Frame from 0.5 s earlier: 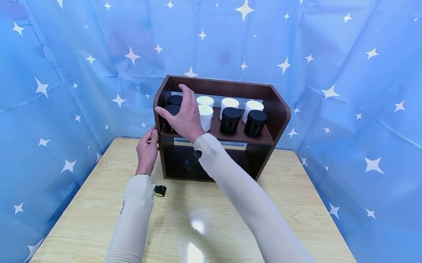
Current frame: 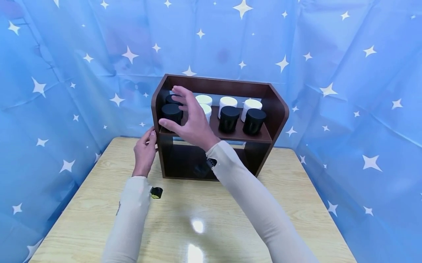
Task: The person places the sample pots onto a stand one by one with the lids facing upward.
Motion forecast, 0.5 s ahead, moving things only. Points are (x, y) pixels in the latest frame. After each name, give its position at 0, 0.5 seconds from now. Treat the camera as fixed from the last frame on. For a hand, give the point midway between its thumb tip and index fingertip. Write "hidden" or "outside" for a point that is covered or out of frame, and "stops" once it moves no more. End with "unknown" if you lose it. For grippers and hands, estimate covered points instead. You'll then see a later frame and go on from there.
left hand: (159, 128) (159, 139)
right hand: (172, 103) (188, 124)

